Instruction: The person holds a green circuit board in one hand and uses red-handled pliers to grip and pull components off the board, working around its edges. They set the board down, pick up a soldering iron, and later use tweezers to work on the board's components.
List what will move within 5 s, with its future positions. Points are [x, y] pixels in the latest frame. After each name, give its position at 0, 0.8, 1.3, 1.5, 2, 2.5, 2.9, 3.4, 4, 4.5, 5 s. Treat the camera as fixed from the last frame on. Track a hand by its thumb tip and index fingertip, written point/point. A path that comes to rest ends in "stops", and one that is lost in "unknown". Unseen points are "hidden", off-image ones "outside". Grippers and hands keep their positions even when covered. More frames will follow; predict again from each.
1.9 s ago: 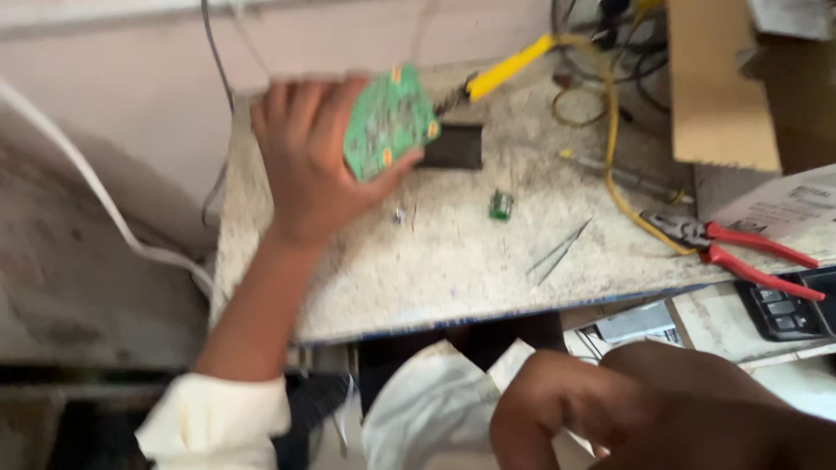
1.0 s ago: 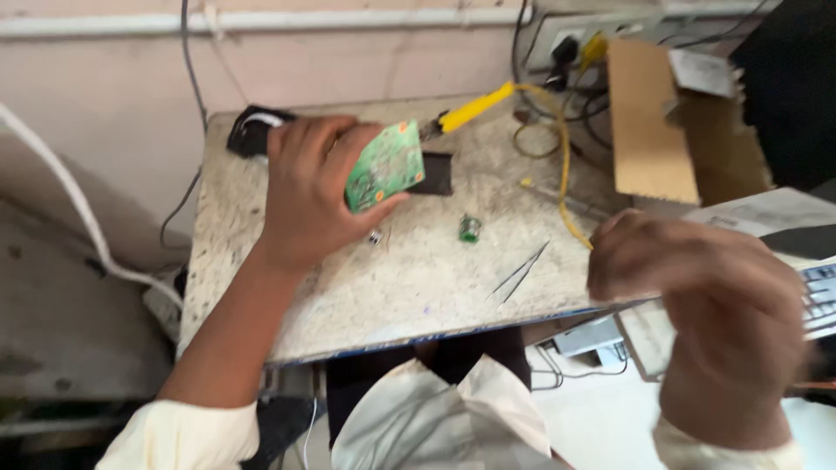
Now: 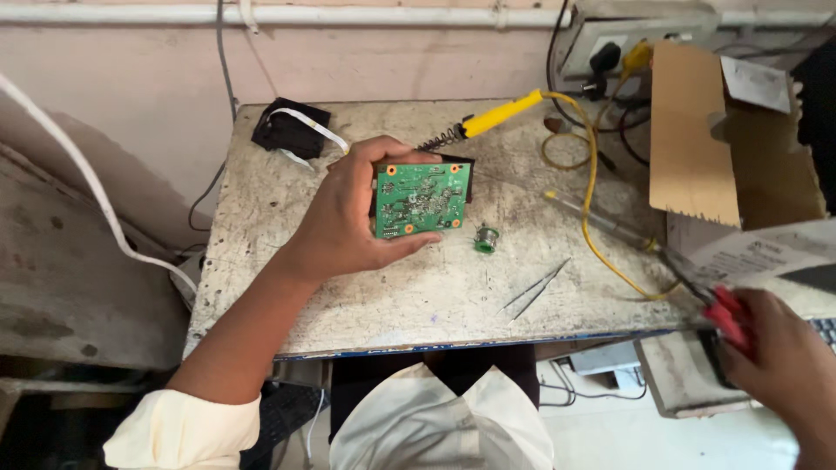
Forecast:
green circuit board: [421, 198] [366, 284] [313, 284] [307, 277] [315, 285] [345, 276] [366, 258] [387, 247] [377, 247] [365, 242] [382, 240]
red-handled pliers: [712, 303] [465, 244] [451, 277] [454, 257] [444, 266] [451, 267] [456, 261] [457, 265] [469, 278] [463, 268] [473, 269]
left hand: [443, 242]/[412, 151] [411, 318]/[304, 242] [306, 318]/[299, 212] [271, 314]/[295, 206] [293, 328]/[321, 212] [336, 315]/[369, 208] [367, 279]/[388, 201] [394, 261]/[407, 205] [384, 258]/[397, 208] [368, 253]/[385, 199] [383, 258]/[404, 201]
right hand: [726, 343]/[739, 298] [451, 248]/[437, 227] [467, 281]/[446, 236] [470, 252]/[457, 218] [463, 248]/[453, 223] [465, 241]/[460, 219] [462, 225]/[468, 213] [454, 227]/[471, 215] [456, 252]/[484, 236] [463, 244]/[477, 229] [485, 263]/[476, 228]

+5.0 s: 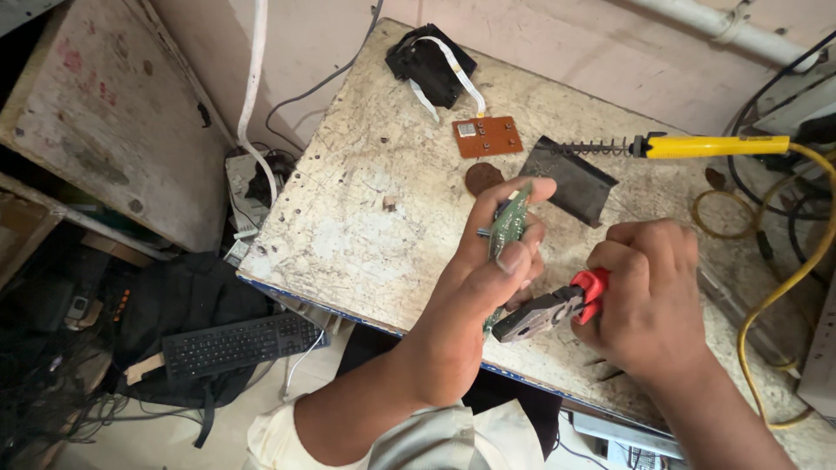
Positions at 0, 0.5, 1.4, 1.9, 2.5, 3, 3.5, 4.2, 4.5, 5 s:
green circuit board: [508, 227] [507, 230] [538, 266] [535, 243] [530, 265] [522, 253] [529, 251] [516, 243] [467, 233] [714, 315]
red-handled pliers: [575, 299] [592, 286] [612, 290] [620, 279] [621, 274] [606, 271] [616, 274] [610, 281] [614, 272] [624, 291]
left hand: [514, 252]/[546, 191] [515, 237]/[549, 184] [508, 256]/[576, 211] [506, 242]/[568, 202] [496, 213]/[565, 199] [484, 193]/[556, 195] [497, 196]/[564, 200] [494, 209]/[546, 199] [401, 221]/[495, 159] [635, 326]/[730, 109]
right hand: [578, 294]/[598, 254] [581, 264]/[607, 228] [611, 240]/[636, 231] [616, 232]/[647, 222] [624, 220]/[648, 222] [616, 234]/[631, 223] [613, 222]/[643, 226] [613, 234]/[644, 250] [612, 284]/[608, 253] [585, 291]/[608, 266]

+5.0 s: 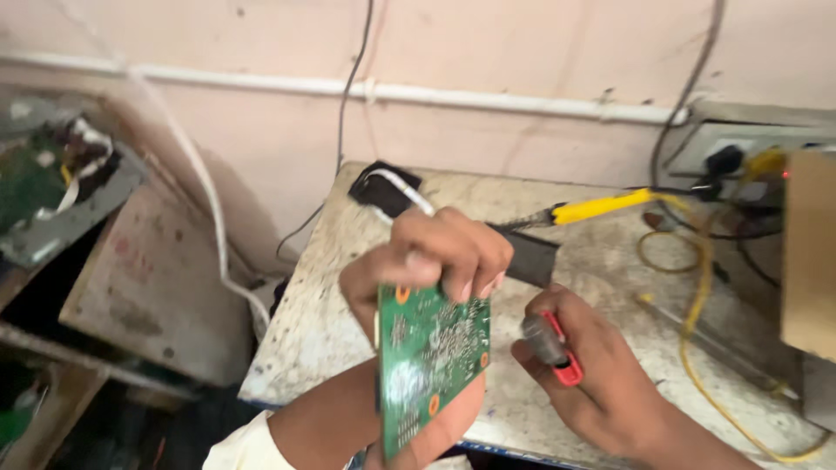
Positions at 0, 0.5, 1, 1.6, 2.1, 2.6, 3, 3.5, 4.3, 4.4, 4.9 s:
green circuit board: [431, 359] outside [593, 444] [600, 428] [622, 441] [617, 433] [616, 435] [588, 427] [597, 424] [593, 410] [597, 304]
red-handled pliers: [553, 347] [595, 349] [594, 323] [604, 317] [610, 313] [607, 310] [606, 312] [604, 315] [610, 329] [610, 325] [606, 298]
left hand: [370, 376]/[420, 234] outside/[671, 417] [661, 402]/[659, 389] [671, 390]/[678, 376] [673, 378]/[680, 385] [657, 389]/[668, 372] [660, 398]/[664, 377] [649, 372]/[650, 376] [654, 374]/[658, 376] [660, 374]/[666, 366] [635, 377]/[671, 233]
right hand: [523, 355]/[531, 328] [586, 353]/[597, 300] [581, 338]/[590, 298] [599, 341]/[612, 296] [593, 335]/[609, 281] [597, 332]/[613, 285] [596, 336]/[610, 286] [595, 338]/[610, 290] [595, 348]/[611, 307] [598, 342]/[611, 307] [572, 312]/[600, 309]

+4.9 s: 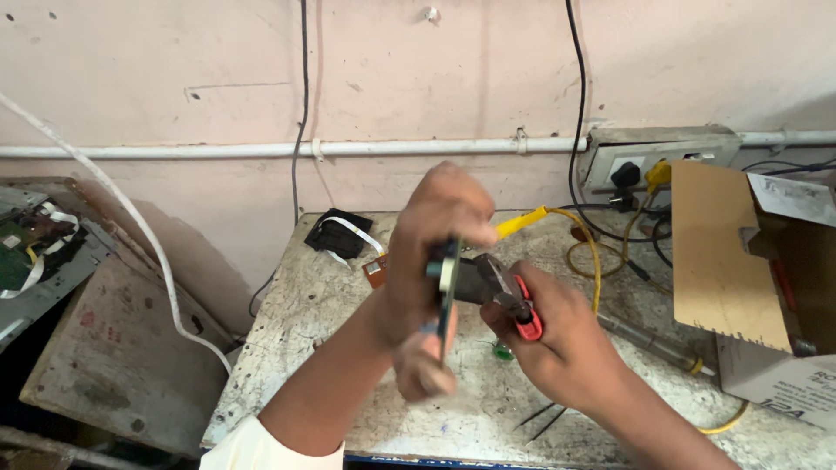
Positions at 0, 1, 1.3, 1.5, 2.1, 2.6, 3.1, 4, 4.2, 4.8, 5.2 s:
green circuit board: [448, 290] [417, 238] [425, 250] [424, 256] [424, 266] [416, 276] [409, 276] [356, 245] [369, 260] [416, 291] [418, 289]
red-handled pliers: [515, 300] [464, 364] [463, 366] [463, 369] [463, 374] [461, 376] [458, 378] [470, 331] [501, 327] [503, 315] [503, 313]
left hand: [466, 337]/[506, 231] [378, 254]/[456, 222] [395, 273]/[465, 235] [399, 280]/[467, 239] [389, 289]/[470, 246] [386, 306]/[463, 254] [360, 305]/[461, 248] [293, 243]/[387, 191] [308, 242]/[406, 214] [364, 243]/[454, 245] [367, 245]/[452, 245]
right hand: [489, 317]/[512, 311] [441, 380]/[462, 412] [439, 381]/[459, 419] [440, 385]/[459, 422] [445, 389]/[450, 427] [445, 389]/[462, 444] [444, 400]/[455, 452] [460, 354]/[445, 308] [492, 317]/[494, 289] [510, 289]/[507, 276] [509, 286]/[504, 268]

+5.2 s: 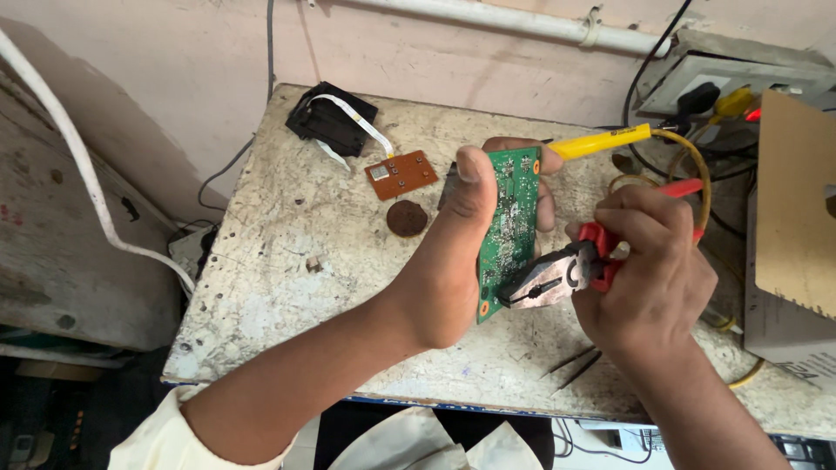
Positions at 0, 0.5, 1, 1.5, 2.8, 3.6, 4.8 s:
green circuit board: [509, 228] [499, 217] [481, 211] [480, 198] [474, 203] [477, 213] [449, 202]
red-handled pliers: [585, 262] [585, 252] [567, 223] [563, 233] [552, 247] [566, 248] [574, 259]
left hand: [456, 155]/[553, 167] [458, 144]/[541, 152] [448, 129]/[511, 144] [450, 136]/[505, 159] [457, 131]/[501, 165] [468, 129]/[504, 157] [380, 161]/[498, 144]
right hand: [590, 227]/[614, 209] [594, 208]/[595, 194] [586, 173]/[585, 157] [589, 200]/[589, 184] [549, 196]/[571, 204] [573, 188]/[602, 228] [545, 228]/[584, 228]

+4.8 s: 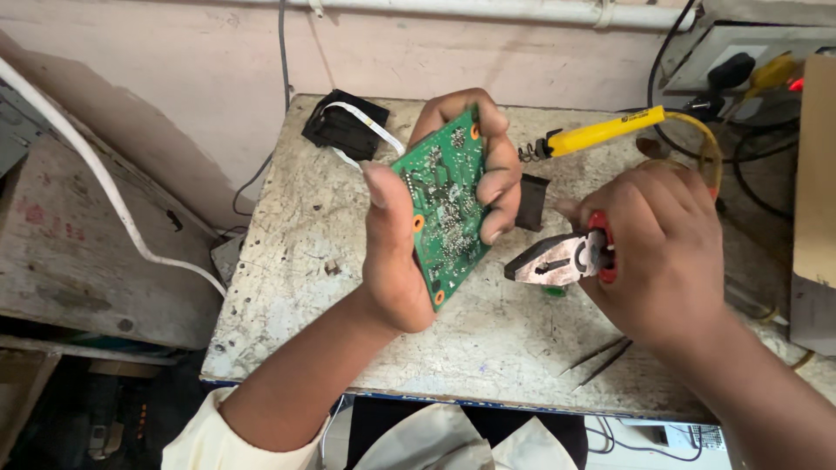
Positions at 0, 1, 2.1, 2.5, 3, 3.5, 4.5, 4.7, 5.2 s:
green circuit board: [444, 206] [472, 217] [495, 229] [491, 222] [488, 223] [495, 194] [460, 196] [461, 222] [447, 197]
red-handled pliers: [590, 253] [588, 249] [599, 245] [597, 245] [592, 251] [585, 262] [582, 269] [580, 272] [587, 268]
left hand: [365, 173]/[496, 143] [418, 162]/[523, 150] [452, 183]/[540, 165] [462, 154]/[534, 158] [458, 155]/[527, 162] [545, 217]/[530, 172] [497, 188]/[507, 160] [471, 187]/[512, 158] [398, 133]/[488, 150]
right hand: [559, 222]/[599, 221] [599, 190]/[611, 188] [593, 187]/[625, 188] [578, 194]/[629, 188] [566, 210]/[628, 203] [580, 213]/[623, 231] [566, 253]/[608, 242] [576, 278]/[604, 247] [536, 293]/[543, 300]

